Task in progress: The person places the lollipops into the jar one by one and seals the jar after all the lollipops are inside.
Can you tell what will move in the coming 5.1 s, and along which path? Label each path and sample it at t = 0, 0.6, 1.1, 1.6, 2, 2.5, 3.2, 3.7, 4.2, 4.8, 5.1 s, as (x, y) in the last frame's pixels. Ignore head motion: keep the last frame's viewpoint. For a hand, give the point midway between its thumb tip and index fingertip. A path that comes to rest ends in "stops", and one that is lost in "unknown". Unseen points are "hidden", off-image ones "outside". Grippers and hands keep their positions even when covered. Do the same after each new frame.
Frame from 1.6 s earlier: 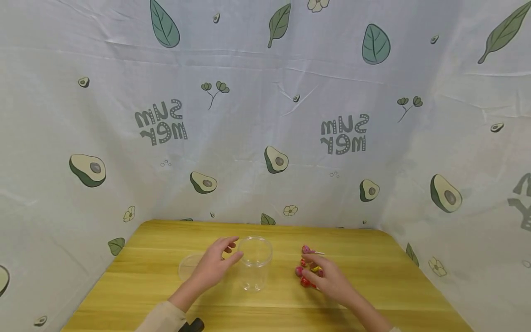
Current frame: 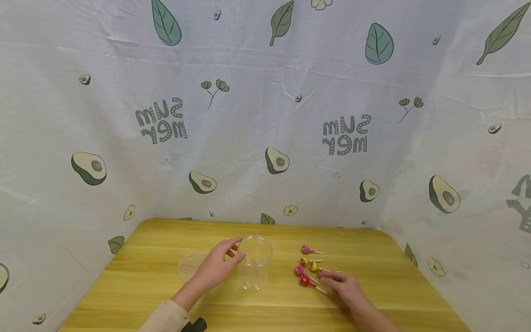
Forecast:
red lollipop: (307, 281) (307, 281) (307, 281) (307, 281) (307, 281) (307, 281) (307, 283) (307, 285) (307, 277) (302, 260) (298, 253)
right hand: (330, 279) (331, 286) (331, 291) (332, 294) (333, 297) (334, 296) (333, 297) (334, 297) (336, 289) (330, 271) (326, 263)

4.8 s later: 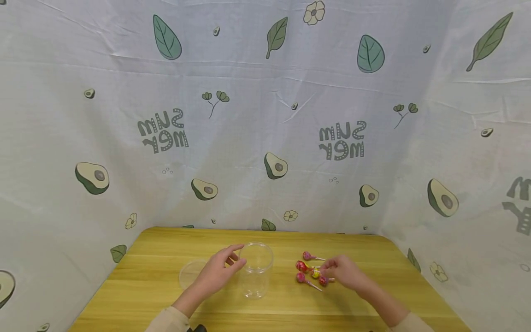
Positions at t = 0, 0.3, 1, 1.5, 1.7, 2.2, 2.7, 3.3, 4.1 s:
red lollipop: (303, 267) (299, 260) (291, 249) (279, 243) (275, 242) (267, 244) (259, 246) (252, 254) (249, 263)
right hand: (331, 277) (327, 269) (318, 257) (308, 248) (304, 245) (295, 244) (288, 244) (277, 247) (271, 254)

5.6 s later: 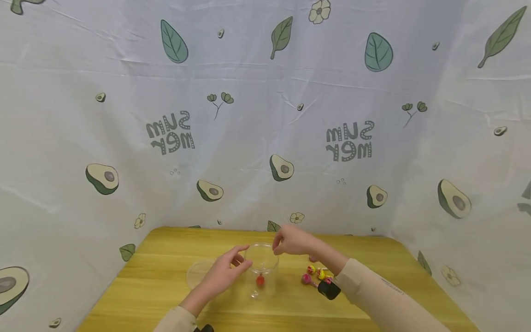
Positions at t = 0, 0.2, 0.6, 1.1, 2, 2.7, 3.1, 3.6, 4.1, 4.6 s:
right hand: (283, 255) (290, 254) (301, 259) (315, 270) (328, 280) (330, 288) (332, 291) (334, 293) stops

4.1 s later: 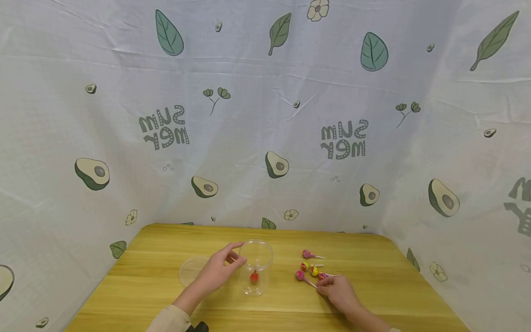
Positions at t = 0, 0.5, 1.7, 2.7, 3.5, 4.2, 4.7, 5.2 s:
pink lollipop: (301, 276) (301, 276) (300, 284) (296, 268) (292, 255) (287, 248) (281, 244) (273, 244)
right hand: (327, 292) (327, 293) (327, 296) (325, 279) (321, 263) (316, 256) (310, 249) (301, 246)

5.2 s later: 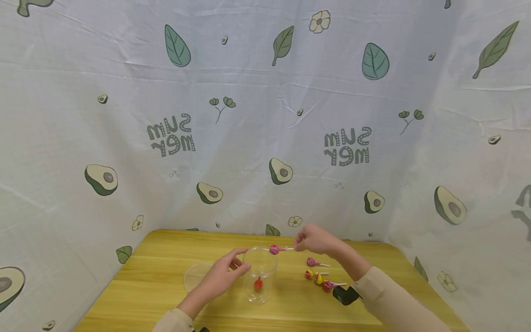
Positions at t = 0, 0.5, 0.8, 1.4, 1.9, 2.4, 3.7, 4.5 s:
pink lollipop: (276, 250) (269, 249) (266, 250) (259, 252) (253, 256) (251, 260) (249, 270) (249, 277)
right hand: (305, 252) (297, 249) (294, 249) (285, 249) (281, 248) (279, 247) (270, 256) (279, 260)

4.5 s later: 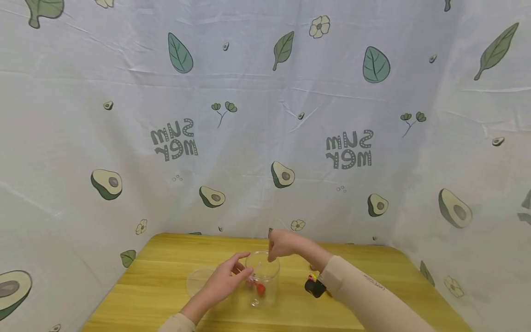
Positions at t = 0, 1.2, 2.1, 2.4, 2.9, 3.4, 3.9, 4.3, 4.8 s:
right hand: (281, 263) (316, 269) (332, 271) (338, 272) (343, 278) (350, 284) (356, 290) (358, 292) (360, 291)

